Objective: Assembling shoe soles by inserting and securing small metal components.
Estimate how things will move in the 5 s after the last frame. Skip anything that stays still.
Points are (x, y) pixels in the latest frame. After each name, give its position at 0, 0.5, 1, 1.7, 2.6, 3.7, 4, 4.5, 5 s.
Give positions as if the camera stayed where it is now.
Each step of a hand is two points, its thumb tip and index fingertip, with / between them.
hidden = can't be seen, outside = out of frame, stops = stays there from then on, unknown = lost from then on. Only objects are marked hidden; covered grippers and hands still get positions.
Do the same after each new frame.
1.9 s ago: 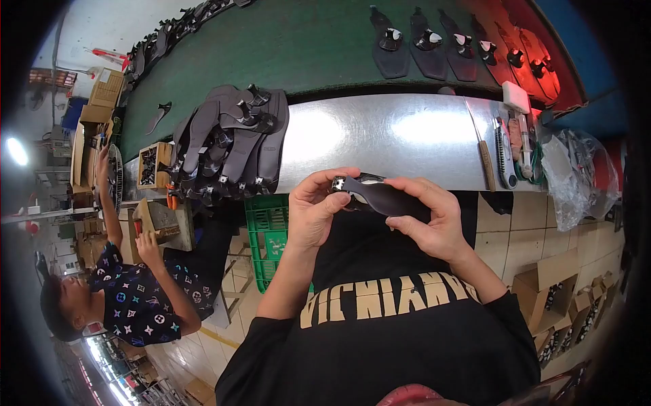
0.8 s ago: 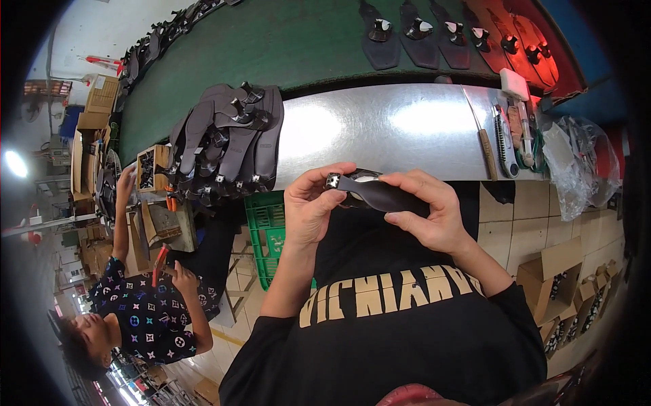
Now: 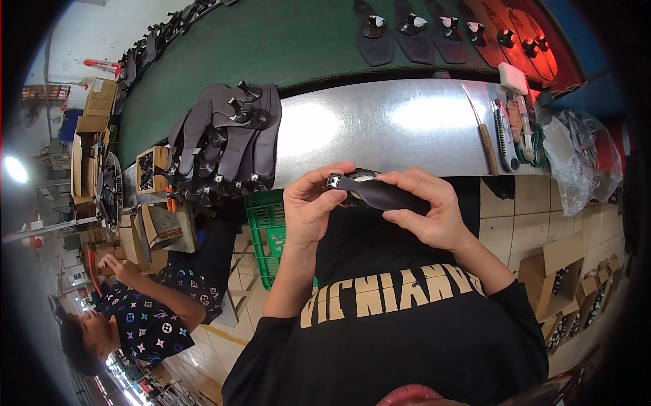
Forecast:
black shoe sole: (389, 196) (392, 201) (394, 208) (394, 201) (396, 204) (381, 205) (371, 129) (380, 117) (394, 134)
glossy black heel: (341, 186) (348, 191) (356, 204) (352, 187) (355, 206) (350, 208) (304, 186) (341, 187) (342, 189)
wooden-handled metal awl: (482, 131) (482, 131) (482, 131) (482, 131) (482, 131) (482, 131) (482, 131) (377, 198) (374, 203)
left hand: (342, 195)/(338, 170) (345, 201)/(345, 178) (342, 215)/(354, 192) (350, 200)/(353, 174) (348, 181)/(365, 172) (365, 205)/(364, 196) (301, 167)/(304, 154) (335, 161)/(348, 160) (315, 158)/(342, 165)
right hand: (391, 213)/(383, 179) (393, 214)/(382, 180) (388, 217)/(376, 184) (384, 218)/(377, 204) (388, 202)/(394, 190) (390, 209)/(392, 204) (463, 112)/(470, 91) (390, 201)/(376, 166) (378, 202)/(365, 177)

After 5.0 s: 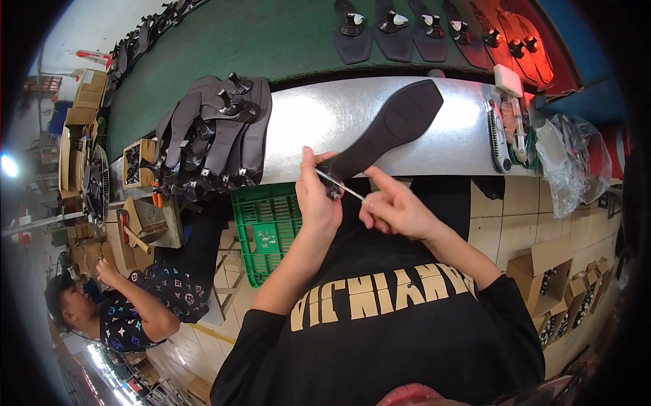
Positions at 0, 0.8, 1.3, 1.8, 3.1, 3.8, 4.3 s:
black shoe sole: (387, 130) (328, 90) (300, 96) (355, 115) (269, 156) (229, 96) (213, 98)
glossy black heel: (332, 185) (328, 188) (331, 177) (344, 176) (365, 164) (267, 158) (240, 108)
wooden-handled metal awl: (364, 200) (360, 185) (347, 224) (360, 166) (377, 186) (418, 175) (455, 116)
left hand: (305, 153)/(332, 160) (291, 146)/(324, 155) (301, 149)/(325, 150) (321, 150)/(351, 161) (365, 188)/(340, 138) (251, 155)/(250, 125) (117, 169)/(110, 170)
right hand: (369, 199)/(355, 174) (369, 197)/(368, 196) (354, 222)/(359, 221) (350, 192)/(344, 152) (378, 186)/(364, 154) (407, 150)/(392, 123) (453, 122)/(445, 107)

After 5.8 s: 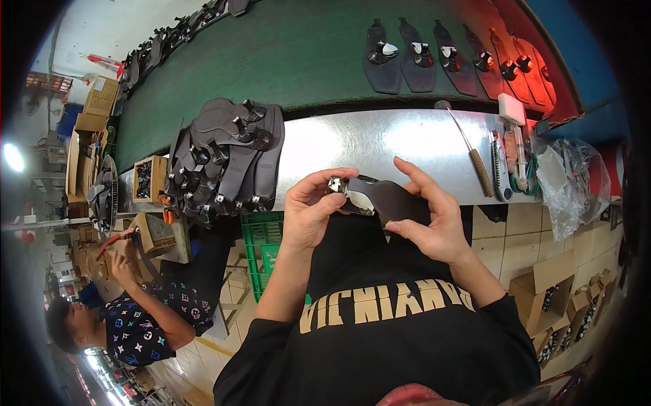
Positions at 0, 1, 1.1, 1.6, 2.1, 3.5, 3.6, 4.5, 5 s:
black shoe sole: (395, 201) (396, 211) (395, 213) (401, 221) (401, 215) (410, 219) (410, 218) (363, 138) (395, 130)
glossy black heel: (344, 191) (347, 201) (349, 205) (358, 216) (361, 199) (357, 228) (358, 229) (317, 198) (355, 198)
wooden-handled metal awl: (473, 154) (473, 154) (473, 154) (473, 154) (473, 154) (473, 154) (473, 154) (473, 154) (385, 211)
left hand: (340, 197)/(340, 173) (347, 212)/(349, 186) (348, 215)/(351, 190) (347, 223)/(362, 201) (349, 213)/(360, 185) (356, 208)/(374, 206) (358, 207)/(375, 205) (315, 184)/(322, 169) (356, 167)/(370, 171)
right hand: (390, 224)/(397, 189) (395, 226)/(387, 194) (394, 225)/(385, 195) (389, 228)/(381, 199) (385, 223)/(381, 213) (389, 224)/(399, 220) (389, 224)/(400, 220) (470, 142)/(477, 122) (390, 217)/(383, 182)

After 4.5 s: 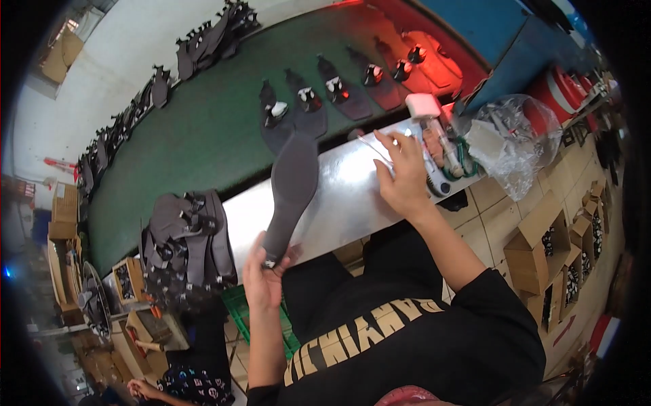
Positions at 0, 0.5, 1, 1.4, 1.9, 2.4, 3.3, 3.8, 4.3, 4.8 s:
black shoe sole: (291, 193) (318, 173) (340, 185) (343, 200) (249, 172) (147, 192) (176, 217) stops
black shoe sole: (276, 122) (276, 122) (276, 122) (276, 122) (276, 122) (276, 122) (264, 122) (327, 201) (322, 260) (323, 262)
glossy black heel: (270, 260) (304, 247) (299, 256) (286, 262) (291, 255) (183, 261) (202, 222) stops
glossy black heel: (275, 112) (275, 112) (275, 112) (275, 112) (275, 112) (275, 112) (260, 112) (296, 243) (274, 268) (277, 270)
wooden-handled metal awl: (391, 162) (330, 251) (326, 264) (322, 256) (323, 245) (330, 221) (383, 152) (394, 162) stops
left hand: (261, 250)/(265, 234) (291, 223)/(306, 221) (259, 239)/(292, 238) (227, 266)/(286, 247) (243, 237)/(274, 234) (150, 263)/(164, 250) (266, 118)/(256, 109) (296, 247)/(295, 227) (283, 270)/(273, 247) (289, 272)/(280, 249)
right hand: (382, 159)/(382, 138) (335, 255)/(320, 227) (326, 265)/(311, 248) (329, 260)/(324, 258) (327, 251)/(328, 252) (334, 229)/(331, 229) (388, 175)/(380, 150) (329, 210)/(320, 188) (329, 274)/(315, 242) (333, 276)/(314, 249)

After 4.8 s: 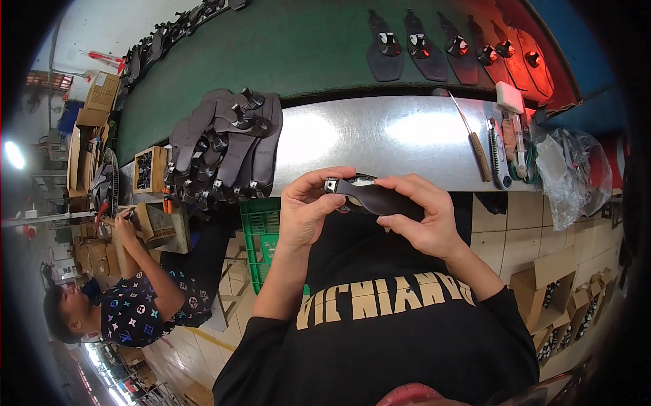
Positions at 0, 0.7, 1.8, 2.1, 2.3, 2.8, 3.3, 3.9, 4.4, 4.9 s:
black shoe sole: (387, 200) (387, 202) (390, 211) (388, 202) (387, 205) (387, 202) (388, 206) (388, 207) (394, 208) (395, 213)
glossy black heel: (337, 190) (340, 191) (351, 205) (355, 193) (354, 190) (354, 188) (355, 190) (354, 186) (352, 209) (358, 218)
left hand: (340, 200)/(340, 172) (343, 203)/(345, 175) (337, 219)/(354, 188) (341, 209)/(355, 178) (339, 206)/(353, 177) (341, 201)/(354, 172) (347, 204)/(356, 174) (346, 200)/(358, 173) (345, 187)/(360, 179) (356, 202)/(368, 197)
right hand: (386, 220)/(380, 183) (387, 220)/(380, 186) (381, 220)/(373, 189) (381, 210)/(375, 181) (379, 213)/(374, 201) (375, 204)/(371, 197) (378, 220)/(369, 205) (374, 224)/(377, 209) (383, 210)/(392, 202) (378, 208)/(390, 204)

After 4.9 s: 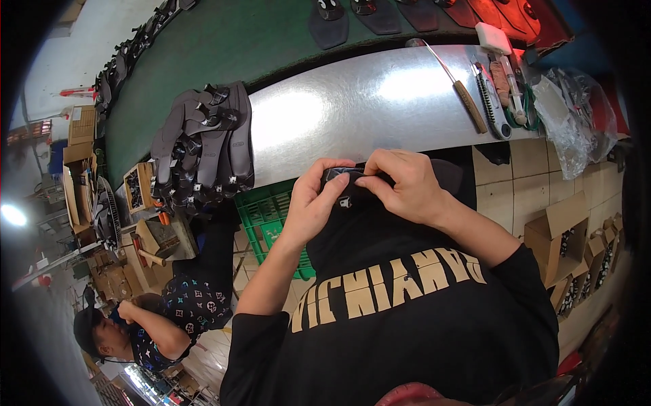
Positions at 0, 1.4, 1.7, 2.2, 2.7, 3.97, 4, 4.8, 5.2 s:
black shoe sole: (382, 183) (358, 97) (361, 116) (366, 114) (359, 98) (337, 94) (340, 96) (187, 111) (187, 111)
glossy black heel: (343, 195) (318, 177) (321, 181) (302, 181) (293, 178) (335, 181) (335, 181) (216, 114) (216, 114)
wooden-handled metal awl: (457, 84) (354, 178) (365, 161) (358, 171) (338, 211) (345, 140) (346, 139) (453, 70) (447, 69)
left hand: (340, 177)/(352, 169) (310, 145)/(324, 143) (298, 146)/(319, 146) (246, 163)/(307, 159) (239, 158)/(286, 161) (305, 133)/(334, 138) (309, 133)/(338, 140) (131, 137)/(124, 132) (319, 20)/(296, 12)
right hand: (364, 179)/(376, 174) (361, 183)/(346, 150) (368, 169)/(353, 152) (363, 172)/(346, 171) (349, 211)/(344, 204) (342, 152)/(346, 150) (342, 153)/(348, 151) (461, 84)/(452, 66) (455, 86)/(450, 62)

